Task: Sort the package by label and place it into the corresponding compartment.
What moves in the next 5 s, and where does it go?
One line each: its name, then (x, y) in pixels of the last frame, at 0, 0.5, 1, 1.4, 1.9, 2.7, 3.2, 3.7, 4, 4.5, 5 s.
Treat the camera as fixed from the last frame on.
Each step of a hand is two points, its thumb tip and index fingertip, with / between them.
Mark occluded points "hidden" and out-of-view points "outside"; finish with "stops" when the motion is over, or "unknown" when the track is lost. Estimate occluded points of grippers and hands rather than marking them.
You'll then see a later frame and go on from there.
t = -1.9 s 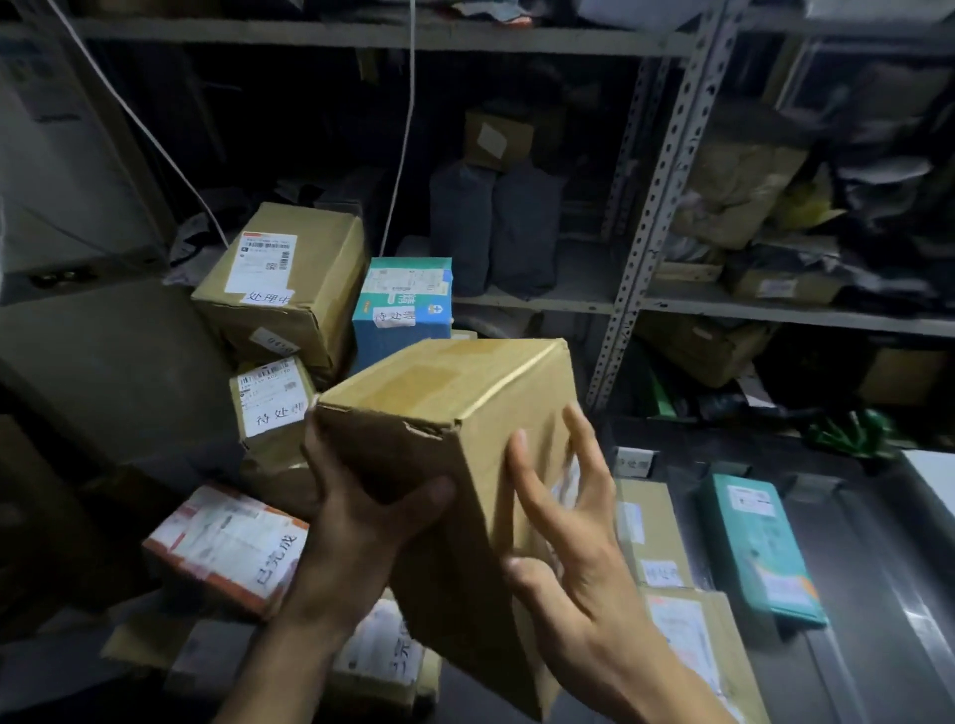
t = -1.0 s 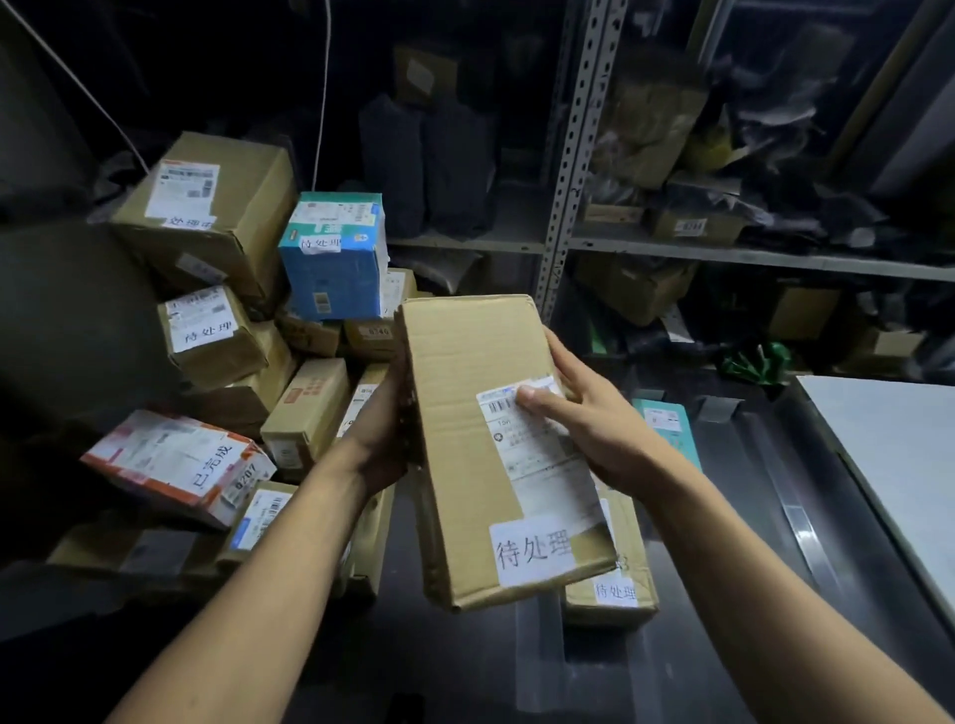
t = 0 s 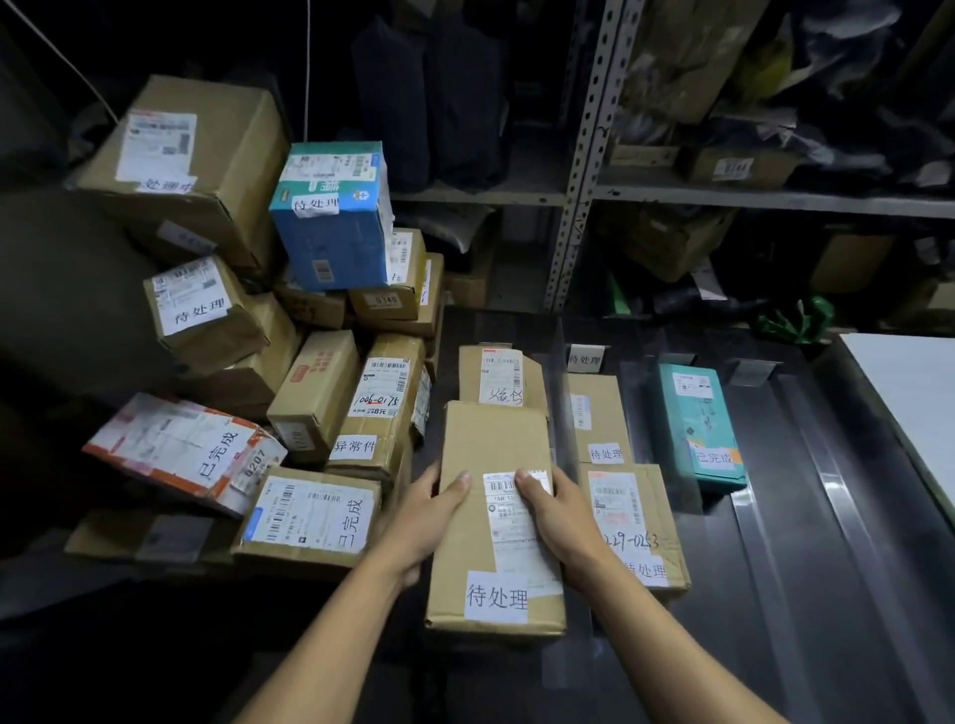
long brown cardboard box: (497, 518) (503, 523) (515, 517) (569, 450) (667, 328) (632, 373) (621, 384) stops
blue and teal box: (334, 213) (334, 213) (334, 213) (334, 213) (334, 213) (334, 213) (334, 213) (334, 213) (334, 213) (345, 212) (431, 201)
left hand: (471, 475)/(472, 462) (479, 484)/(480, 474) (490, 479)/(492, 465) (542, 395)/(536, 379) (646, 286)/(631, 282) (610, 344)/(597, 340) (597, 358)/(581, 362) (576, 331)/(546, 317) (428, 280)/(414, 274) (295, 193)/(264, 196) (378, 198)/(351, 193)
right hand: (517, 471)/(514, 468) (522, 480)/(519, 471) (534, 475)/(532, 466) (595, 401)/(586, 406) (687, 291)/(684, 298) (642, 341)/(638, 346) (635, 355)/(638, 354) (601, 315)/(618, 290) (466, 261)/(481, 250) (352, 180)/(357, 205) (445, 192)/(433, 202)

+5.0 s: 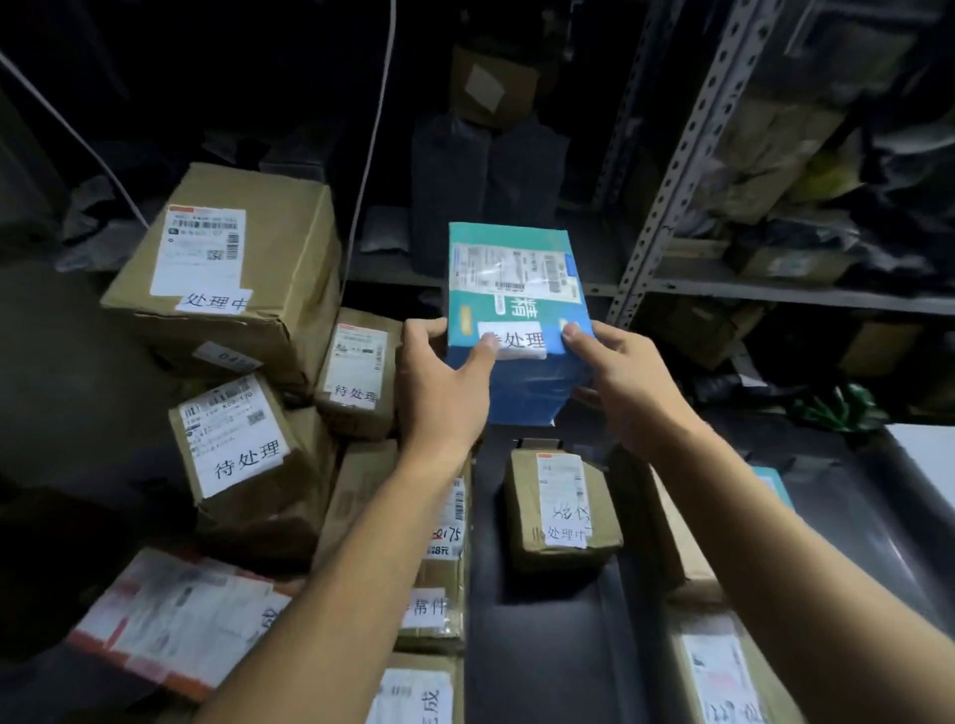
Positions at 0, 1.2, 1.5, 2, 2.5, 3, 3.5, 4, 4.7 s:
blue and teal box: (516, 316) (845, 718) (804, 695) (808, 701) (812, 691) stops
small flat brown box with blue-marked label: (410, 693) (410, 693) (410, 693) (410, 693) (410, 693) (379, 723) outside (679, 668) outside
left hand: (487, 334)/(453, 326) outside outside outside/(757, 716) (597, 666)/(551, 645) outside outside (699, 721)/(547, 632) outside
right hand: (564, 326)/(545, 335) outside outside outside/(902, 679) (667, 667)/(660, 588) (432, 701)/(441, 683) outside (744, 699)/(738, 655) outside

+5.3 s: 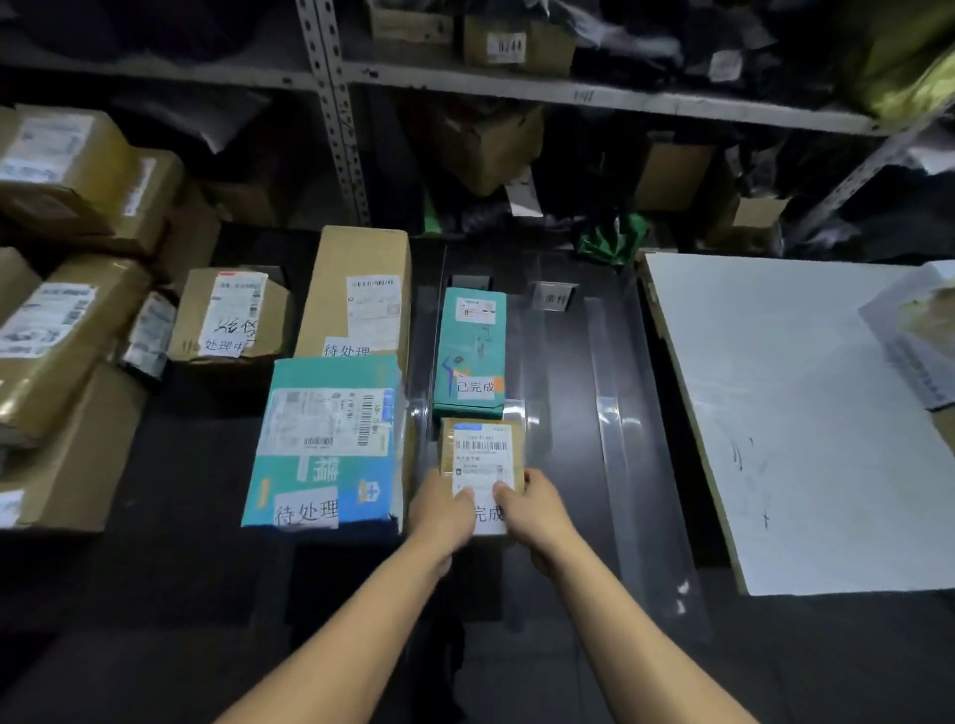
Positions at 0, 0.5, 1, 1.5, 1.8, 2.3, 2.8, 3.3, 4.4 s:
narrow taped brown box: (52, 343) (52, 343) (52, 343) (52, 343) (52, 343) (52, 344) (72, 360) (343, 292) (569, 380)
left hand: (467, 490)/(467, 475) (465, 476)/(465, 461) (477, 405)/(471, 393) (154, 271)/(154, 271) outside outside outside (275, 351)/(266, 355) (577, 366)/(576, 365)
right hand: (497, 488)/(493, 478) (487, 478)/(490, 468) (487, 396)/(494, 377) (160, 244)/(162, 238) outside outside/(32, 369) (13, 385)/(42, 386) (334, 338)/(329, 332) (591, 416)/(596, 407)

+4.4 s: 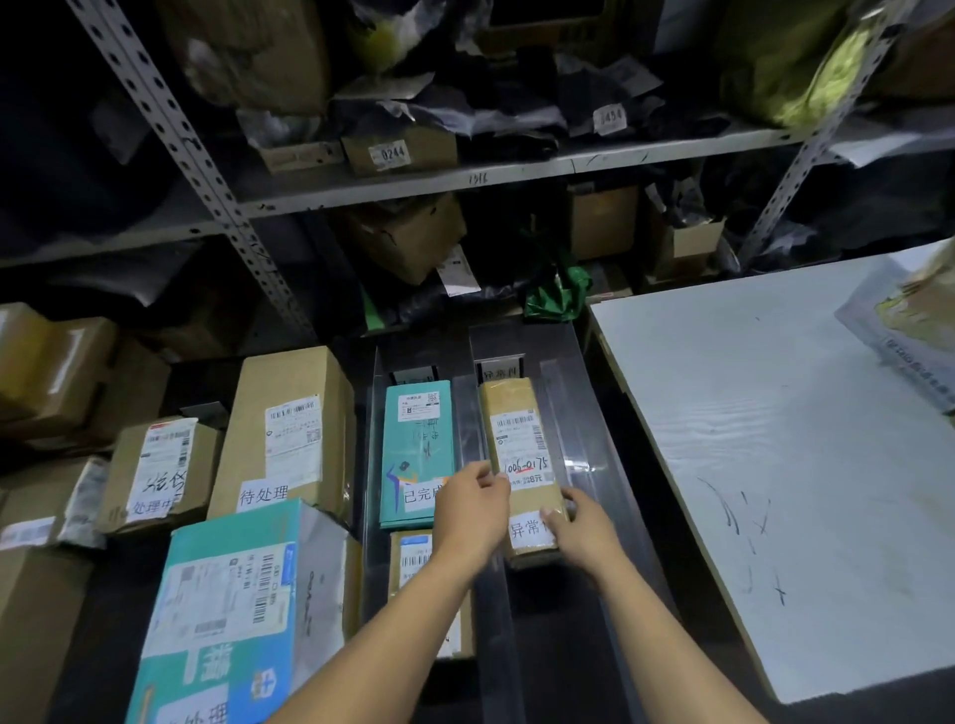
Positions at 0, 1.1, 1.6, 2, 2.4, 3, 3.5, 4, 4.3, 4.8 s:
orange and white box: outside outside outside outside outside outside outside (212, 449) (404, 374) (424, 416)
left hand: (502, 468)/(504, 464) (427, 434)/(424, 422) outside outside outside outside outside outside (171, 494)/(177, 440) (232, 470)/(232, 432)
right hand: (545, 509)/(555, 493) (469, 432)/(495, 396) outside/(20, 364) outside outside outside outside (63, 572)/(109, 542) (360, 445)/(376, 439) (411, 439)/(419, 439)

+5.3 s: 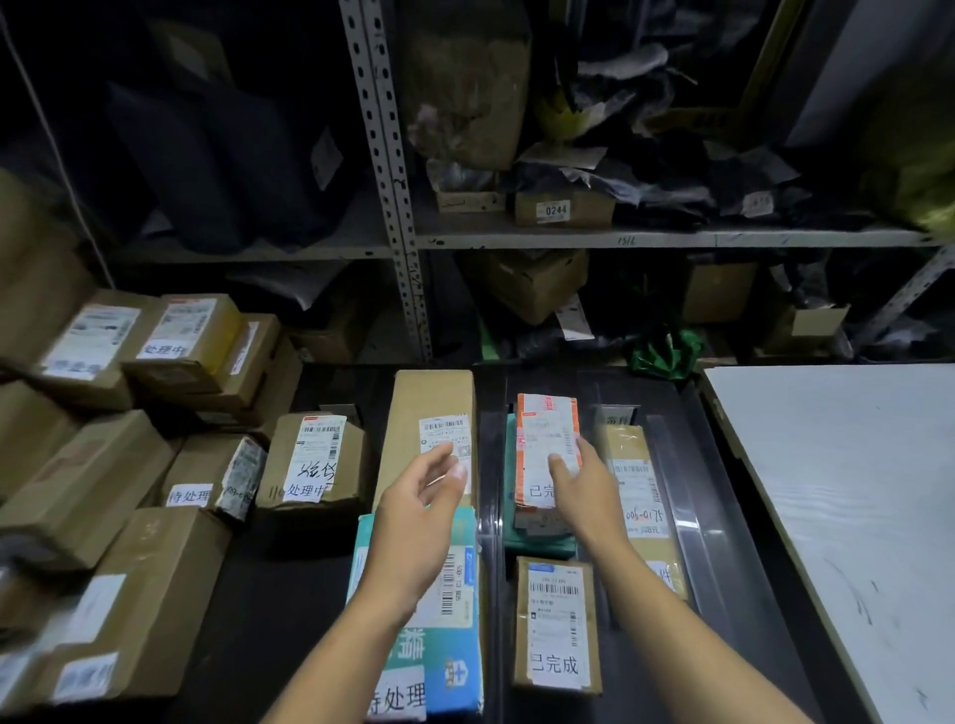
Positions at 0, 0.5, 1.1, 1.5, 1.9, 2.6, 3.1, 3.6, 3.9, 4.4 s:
small brown box with large white label: outside outside outside outside outside (306, 490) (510, 534) (571, 554) (576, 556) (579, 568)
left hand: (460, 464)/(455, 433) (191, 464)/(186, 437) outside outside outside (227, 521)/(253, 494) (468, 574)/(475, 532) (545, 590)/(553, 553) (550, 587)/(561, 559) (556, 602)/(566, 564)
right hand: (554, 453)/(565, 438) (198, 448)/(224, 382) outside outside outside (295, 509)/(298, 517) (535, 564)/(537, 559) (604, 586)/(603, 585) (609, 587)/(608, 583) (613, 603)/(611, 598)

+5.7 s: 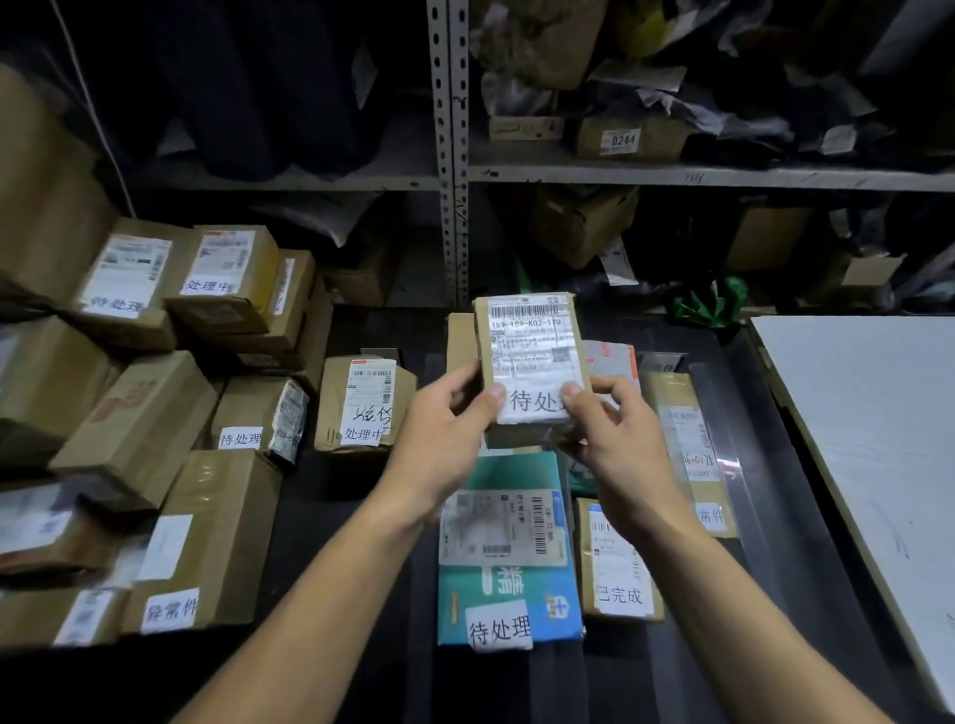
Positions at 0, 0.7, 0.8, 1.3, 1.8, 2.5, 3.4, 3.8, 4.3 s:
small brown box with large white label: (533, 364) (494, 334) (491, 347) (483, 340) stops
brown box with red print: (134, 428) (134, 428) (134, 428) (134, 428) (134, 428) (157, 413) (215, 432) (217, 446) (228, 432)
large brown box with yellow tape: (37, 194) (37, 194) (37, 194) (37, 194) (37, 194) (37, 194) (37, 194) (226, 257) (245, 252)
left hand: (500, 388)/(512, 360) (468, 336)/(475, 322) (465, 346)/(469, 334) (410, 329)/(390, 307) (112, 480)/(103, 462) (131, 471)/(56, 461) (191, 548)/(112, 477) (195, 551)/(123, 479) (204, 531)/(134, 462)
right hand: (565, 385)/(566, 386) (509, 327)/(517, 336) (503, 341)/(513, 348) (446, 309)/(481, 282) (153, 438)/(196, 407) (147, 451)/(159, 426) (239, 284)/(268, 306) (162, 239)/(208, 267) (104, 217)/(157, 200)

